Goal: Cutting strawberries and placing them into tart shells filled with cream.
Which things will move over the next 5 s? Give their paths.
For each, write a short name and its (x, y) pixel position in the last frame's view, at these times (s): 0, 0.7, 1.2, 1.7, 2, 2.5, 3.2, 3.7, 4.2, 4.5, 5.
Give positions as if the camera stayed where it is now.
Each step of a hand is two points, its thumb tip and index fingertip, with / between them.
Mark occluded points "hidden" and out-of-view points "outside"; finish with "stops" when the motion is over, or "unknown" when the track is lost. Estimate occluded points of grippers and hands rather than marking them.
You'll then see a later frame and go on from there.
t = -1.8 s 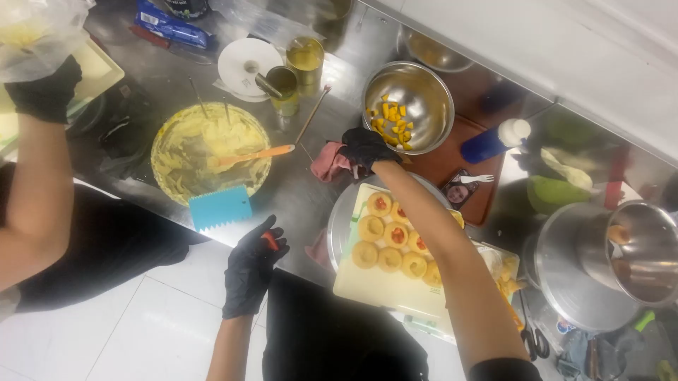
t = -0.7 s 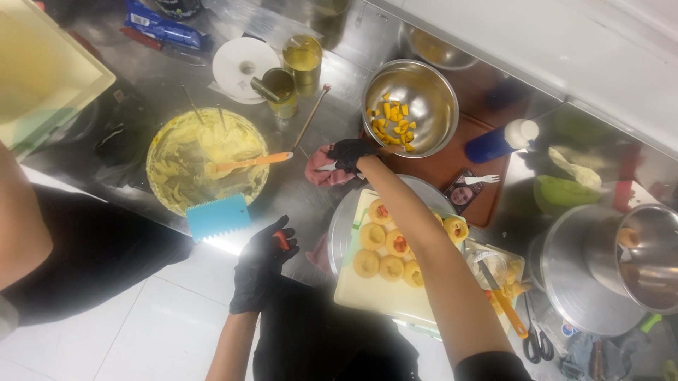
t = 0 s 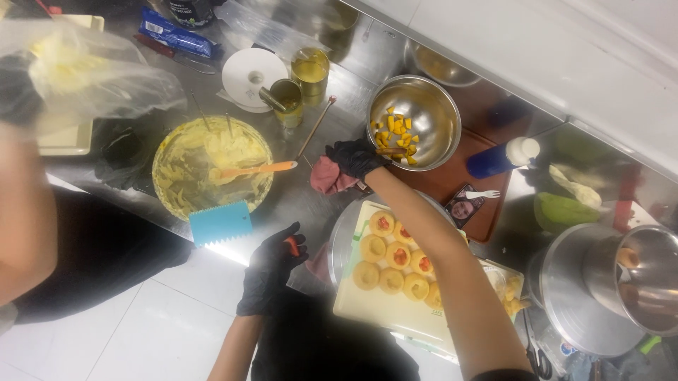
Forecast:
small wooden-handled knife: (371, 153) (393, 146) (357, 155) (363, 147) (385, 140) (376, 157) (364, 155) (403, 150) (370, 162) (380, 154) (385, 161)
pink cloth: (332, 176) (335, 169) (328, 174) (331, 172) (337, 168) (343, 172) (337, 167) (339, 168) (338, 167) (335, 158) (336, 176)
cut strawberry piece: (291, 246) (294, 244) (296, 242) (287, 246) (298, 246) (302, 249) (295, 248) (305, 248) (302, 248) (294, 251) (301, 245)
left hand: (285, 238)/(295, 226) (286, 236)/(296, 224) (289, 237)/(296, 222) (280, 245)/(286, 227) (291, 244)/(298, 227) (294, 248)/(302, 231) (288, 247)/(294, 230) (298, 245)/(306, 229) (293, 247)/(301, 230) (285, 248)/(294, 232) (297, 243)/(302, 226)
right hand: (328, 153)/(335, 152) (334, 163)/(353, 156) (346, 163)/(337, 142) (330, 156)/(334, 152) (336, 156)/(355, 152) (361, 152)/(368, 161) (353, 155)/(355, 156) (354, 169)/(359, 134) (348, 171)/(340, 138) (346, 147)/(352, 147) (354, 167)/(357, 157)

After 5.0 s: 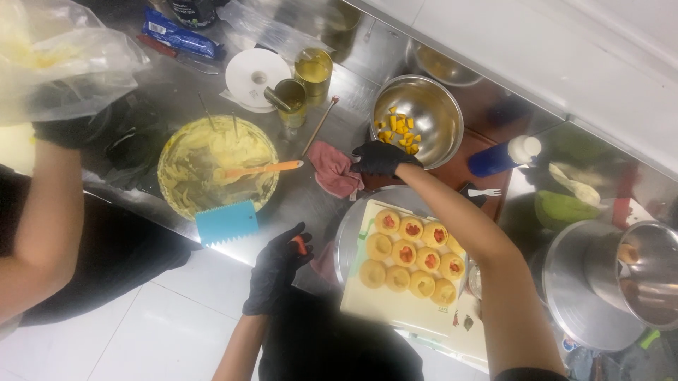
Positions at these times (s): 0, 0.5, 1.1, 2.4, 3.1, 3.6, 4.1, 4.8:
small wooden-handled knife: (383, 162) (344, 231) (370, 257) (395, 275) (390, 282) (390, 283) (389, 280) (394, 276)
cut strawberry piece: (300, 244) (333, 218) (358, 243) (374, 264) (374, 257) (375, 261) (377, 261) (352, 255)
left hand: (295, 243)/(301, 226) (336, 230)/(331, 201) (355, 252)/(354, 225) (364, 260)/(376, 244) (362, 266)/(368, 256) (369, 278)/(373, 269) (369, 268)/(375, 264) (352, 261)/(355, 252)
right hand: (353, 168)/(355, 158) (352, 243)/(342, 210) (365, 275)/(369, 239) (406, 268)/(388, 277) (393, 286)/(386, 258) (390, 287)/(383, 260) (390, 289)/(386, 254) (400, 276)/(385, 257)

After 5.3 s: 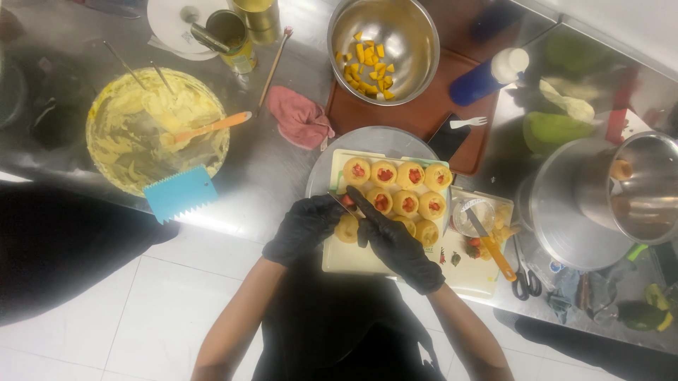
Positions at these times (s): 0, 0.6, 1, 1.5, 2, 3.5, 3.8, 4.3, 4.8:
small wooden-handled knife: (359, 219) (359, 217) (361, 212) (364, 213) (367, 210) (361, 211) (369, 205) (381, 204) (373, 192)
left hand: (340, 212)/(346, 208) (347, 216)/(350, 215) (337, 212)/(346, 208) (344, 210)/(352, 203) (334, 206)/(341, 200) (341, 211)/(347, 205) (342, 202)/(343, 194) (341, 192)/(343, 178) (340, 180)/(341, 172)
right hand: (363, 227)/(354, 196) (367, 228)/(355, 195) (363, 216)/(353, 194) (369, 223)/(356, 196) (371, 217)/(357, 193) (363, 216)/(355, 191) (377, 201)/(359, 189) (383, 202)/(376, 176) (368, 202)/(376, 164)

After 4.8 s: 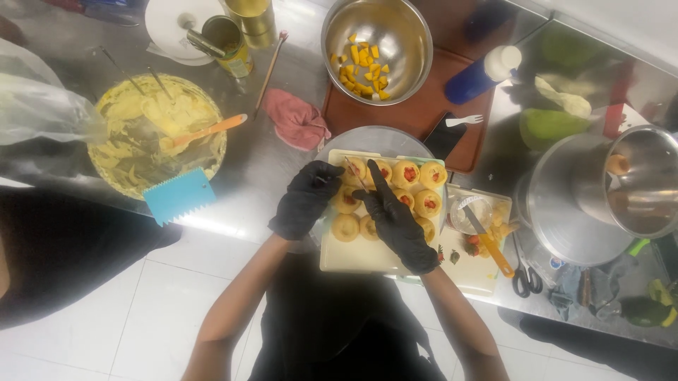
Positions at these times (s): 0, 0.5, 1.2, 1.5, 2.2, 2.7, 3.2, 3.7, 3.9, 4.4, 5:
small wooden-handled knife: (370, 194) (371, 198) (359, 209) (357, 212) (363, 208) (355, 216) (356, 215) (372, 206) (357, 214) (354, 216) (360, 207)
cut strawberry piece: hidden (310, 186) (341, 192) (345, 197) (330, 196) (341, 198) (346, 203) (332, 194) (340, 198) (345, 203) (349, 203)
left hand: (337, 183)/(338, 175) (308, 187)/(303, 157) (346, 202)/(345, 177) (342, 202)/(345, 179) (333, 204)/(327, 175) (338, 209)/(338, 178) (342, 211)/(342, 180) (333, 204)/(329, 177) (340, 208)/(338, 177) (341, 214)/(346, 178) (342, 211)/(345, 182)
right hand: (366, 204)/(372, 166) (361, 204)/(366, 168) (362, 223)/(348, 200) (365, 230)/(354, 200) (367, 216)/(357, 187) (357, 228)/(354, 190) (360, 226)/(352, 192) (375, 209)/(364, 189) (362, 222)/(351, 195) (359, 226)/(352, 192) (361, 212)/(347, 186)

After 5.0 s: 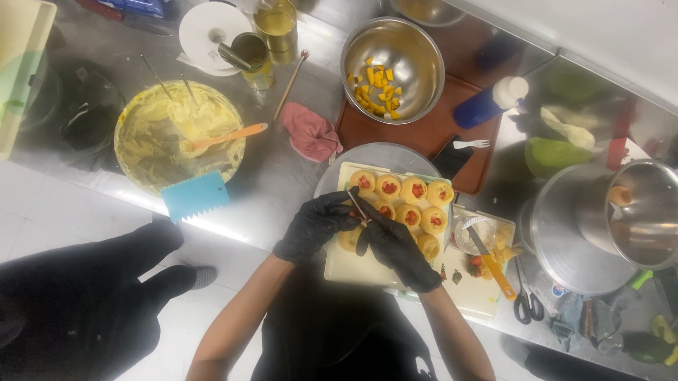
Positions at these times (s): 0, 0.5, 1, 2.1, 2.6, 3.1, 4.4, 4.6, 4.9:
small wooden-handled knife: (368, 220) (370, 220) (365, 221) (367, 217) (372, 216) (368, 203) hidden hidden (378, 240)
cut strawberry piece: (357, 216) (358, 218) (357, 208) hidden (332, 207) hidden hidden (334, 214) (351, 221)
left hand: (350, 223)/(355, 196) (350, 213)/(359, 206) (343, 210)/(347, 202) (353, 218)/(354, 197) (343, 212)/(341, 190) (348, 202)/(345, 181) (316, 216)/(311, 190) (323, 219)/(322, 198) (354, 231)/(355, 209)
right hand: (369, 224)/(356, 200) (378, 216)/(361, 232) (364, 231)/(359, 200) (368, 226)/(357, 197) (376, 209)/(363, 192) (362, 211)/(367, 179) unknown

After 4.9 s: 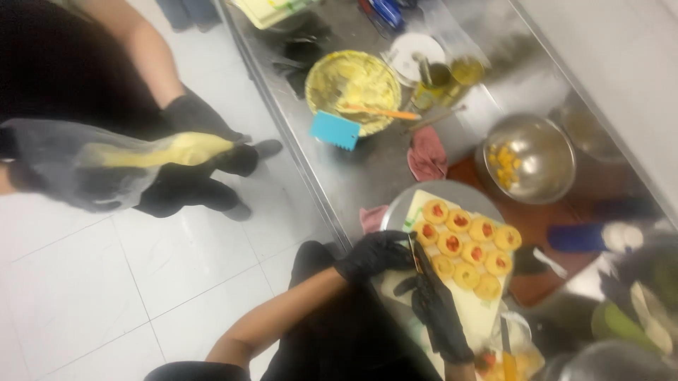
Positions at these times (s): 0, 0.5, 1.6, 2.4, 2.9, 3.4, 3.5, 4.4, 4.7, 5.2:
small wooden-handled knife: (418, 270) (428, 276) (424, 254) outside (477, 368) (490, 347) (482, 346) (478, 339) (488, 343) (466, 341)
cut strawberry piece: (401, 243) (426, 271) hidden hidden hidden hidden hidden hidden hidden hidden
cream-colored board with tart shells: (449, 262) (449, 262) (458, 238) (489, 250) stops
round metal cake turntable: (444, 239) (444, 239) (461, 222) (487, 239) (473, 238) stops
left hand: (399, 254)/(410, 236) (416, 274)/(424, 245) (405, 256)/(412, 241) (452, 319)/(463, 313) (439, 347)/(457, 343) (474, 326)/(491, 310) (473, 328)/(490, 311) (457, 324)/(472, 309) (465, 319)/(476, 308) (464, 320)/(482, 301)
right hand: (417, 285)/(416, 249) (430, 283)/(429, 255) (416, 267)/(433, 239) (475, 367)/(484, 356) (470, 363)/(482, 361) (496, 362)/(497, 326) (498, 362)/(484, 324) (484, 354)/(475, 321) (478, 362)/(483, 332) (454, 360)/(482, 324)

